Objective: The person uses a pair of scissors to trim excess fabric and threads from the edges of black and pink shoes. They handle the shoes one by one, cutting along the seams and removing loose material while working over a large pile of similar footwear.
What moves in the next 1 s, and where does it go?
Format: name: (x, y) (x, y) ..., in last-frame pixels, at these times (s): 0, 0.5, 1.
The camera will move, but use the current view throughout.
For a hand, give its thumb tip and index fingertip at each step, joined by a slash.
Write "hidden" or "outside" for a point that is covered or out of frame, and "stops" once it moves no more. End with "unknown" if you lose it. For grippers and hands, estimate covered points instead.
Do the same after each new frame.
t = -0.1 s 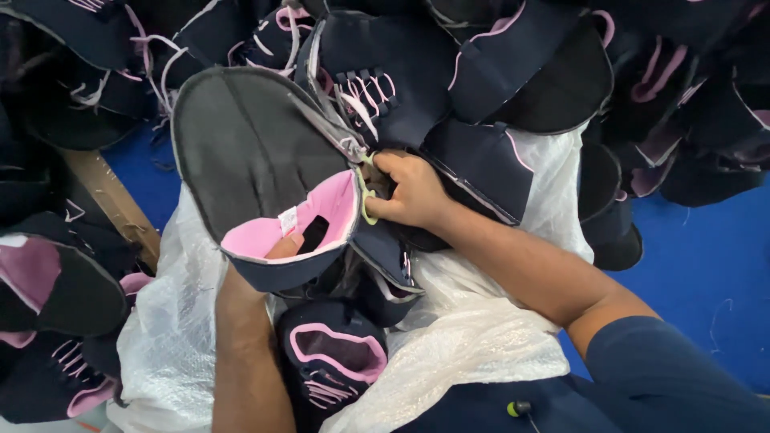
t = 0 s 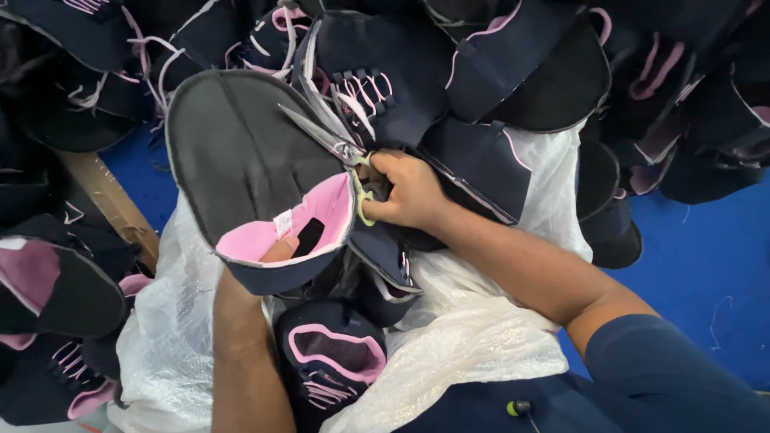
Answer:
navy shoe upper with pink lining and gray sole: (262, 183) (266, 172) (236, 167)
left hand: (293, 246)/(294, 240) (290, 231)/(286, 227) (244, 229)/(237, 234)

